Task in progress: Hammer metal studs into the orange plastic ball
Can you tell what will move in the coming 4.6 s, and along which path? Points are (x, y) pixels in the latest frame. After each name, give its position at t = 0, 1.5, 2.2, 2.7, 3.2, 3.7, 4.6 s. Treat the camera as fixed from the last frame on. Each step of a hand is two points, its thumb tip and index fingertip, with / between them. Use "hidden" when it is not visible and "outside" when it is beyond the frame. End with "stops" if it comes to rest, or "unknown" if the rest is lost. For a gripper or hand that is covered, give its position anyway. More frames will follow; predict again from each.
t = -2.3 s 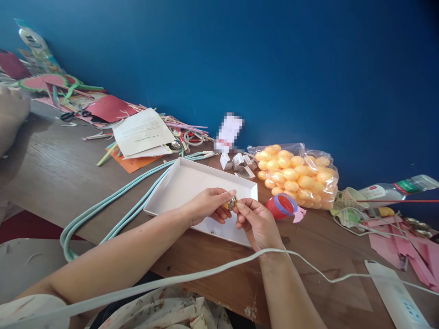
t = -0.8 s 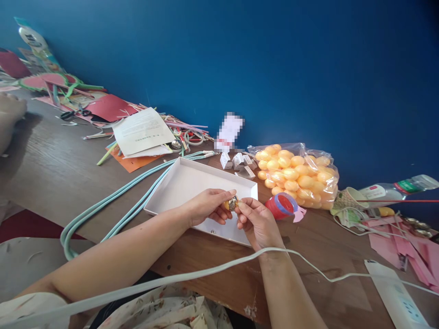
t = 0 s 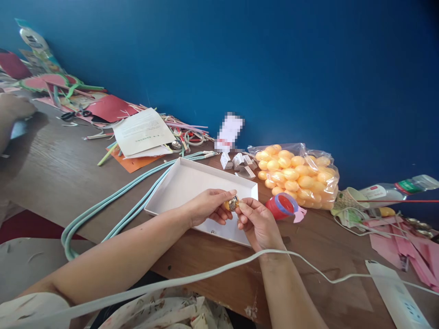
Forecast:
orange plastic ball with metal studs: (230, 204) (230, 203) (232, 199) (230, 187) (230, 192) (236, 195) (234, 194)
small hammer with wooden handle: hidden hidden (291, 275) (291, 275) hidden hidden (257, 237)
left hand: (239, 189)/(235, 208) (239, 188)/(234, 205) (238, 185)/(236, 200) (227, 179)/(234, 190) (228, 182)/(235, 194) (234, 186)/(238, 196) (235, 186)/(237, 192)
right hand: (241, 204)/(241, 204) (240, 202)/(241, 204) (246, 198)/(243, 202) (290, 238)/(290, 232) unknown

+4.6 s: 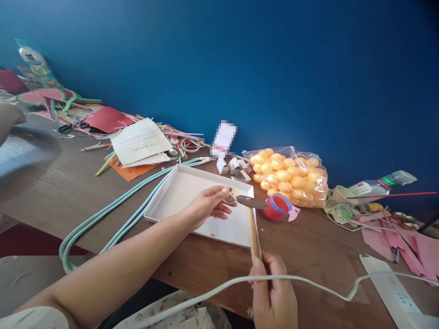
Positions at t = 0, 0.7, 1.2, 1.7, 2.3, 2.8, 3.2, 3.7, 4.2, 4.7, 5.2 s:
orange plastic ball with metal studs: (230, 196) (228, 196) (228, 193) (225, 192) (221, 188) (224, 189) (227, 194) (232, 197) (232, 198) (234, 201) (234, 205)
small hammer with wooden handle: (254, 237) (250, 235) (268, 246) (279, 255) (295, 267) stops
small metal stud: hidden hidden hidden hidden hidden (230, 208) (240, 214) (245, 211) (249, 210) (247, 214) (238, 214)
left hand: (231, 189)/(233, 195) (231, 188)/(233, 193) (229, 186)/(231, 192) (224, 184)/(227, 192) (221, 181)/(223, 188) (223, 182)/(225, 190) (225, 186)/(231, 195) (235, 198)/(237, 195) (239, 204)/(237, 191) (239, 212)/(238, 193) (237, 214)/(238, 198)
right hand: (255, 262)/(252, 259) (255, 258)/(252, 257) (275, 274)/(277, 269) unknown

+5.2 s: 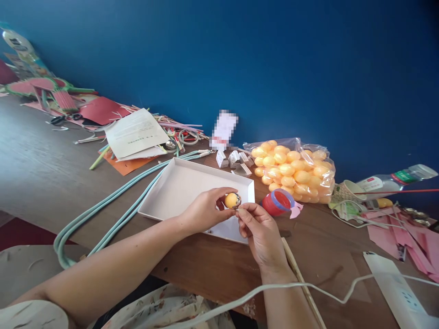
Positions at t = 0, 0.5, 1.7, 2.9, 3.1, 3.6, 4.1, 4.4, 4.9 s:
left hand: (235, 211)/(237, 193) (233, 213)/(236, 199) (232, 216)/(233, 206) stops

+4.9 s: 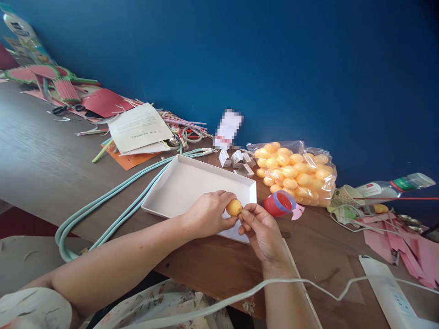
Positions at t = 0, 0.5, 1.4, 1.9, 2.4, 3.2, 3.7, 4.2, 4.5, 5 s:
orange plastic ball with metal studs: (235, 207) (235, 209) (240, 203) (243, 204) (243, 207) (244, 203) stops
left hand: (234, 216)/(235, 205) (234, 216)/(236, 204) (245, 217)/(246, 195) (244, 199)/(245, 203) (245, 204)/(243, 207) (239, 198)/(238, 194) (236, 202)/(240, 203) (235, 204)/(238, 204) stops
right hand: (243, 211)/(245, 211) (244, 209)/(246, 213) (249, 207)/(244, 200) (250, 207)/(247, 199) (249, 209)/(247, 201) (243, 210)/(246, 196) stops

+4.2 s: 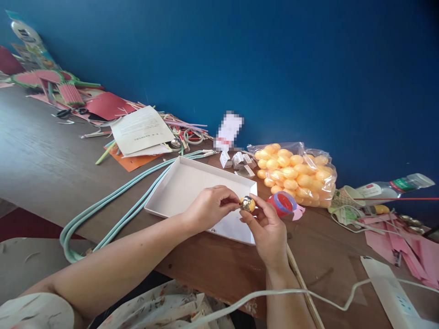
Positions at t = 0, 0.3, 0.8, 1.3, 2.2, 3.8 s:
left hand: (237, 205)/(239, 204) (238, 207)/(238, 205) (236, 205)/(237, 205) (237, 206)/(238, 205) (246, 216)/(247, 198) (244, 217)/(246, 202)

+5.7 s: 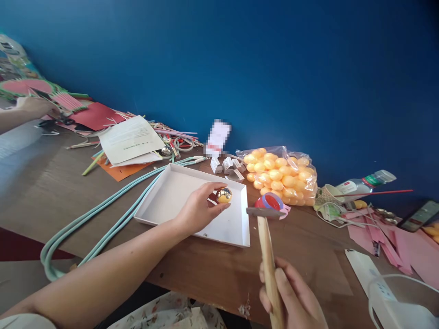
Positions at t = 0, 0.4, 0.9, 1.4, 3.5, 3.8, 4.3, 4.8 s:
orange plastic ball with metal studs: (224, 196) (222, 193) (223, 195) (221, 194) (220, 192) (215, 186) (218, 188) (219, 190)
small hammer with wooden handle: (267, 253) (245, 229) (245, 232) (241, 231) (294, 264) stops
left hand: (227, 204)/(226, 187) (225, 201)/(227, 184) (225, 202)/(227, 186) (225, 202)/(227, 187) (223, 197)/(223, 184) (220, 191)/(217, 178) (220, 193)/(220, 179) (222, 195)/(221, 182)
right hand: (281, 268)/(268, 262) (244, 248)/(239, 234) (241, 252)/(238, 235) (242, 250)/(239, 232) (306, 282)/(303, 269) (284, 256)/(281, 245) (217, 214)/(212, 212) (230, 201)/(230, 203)

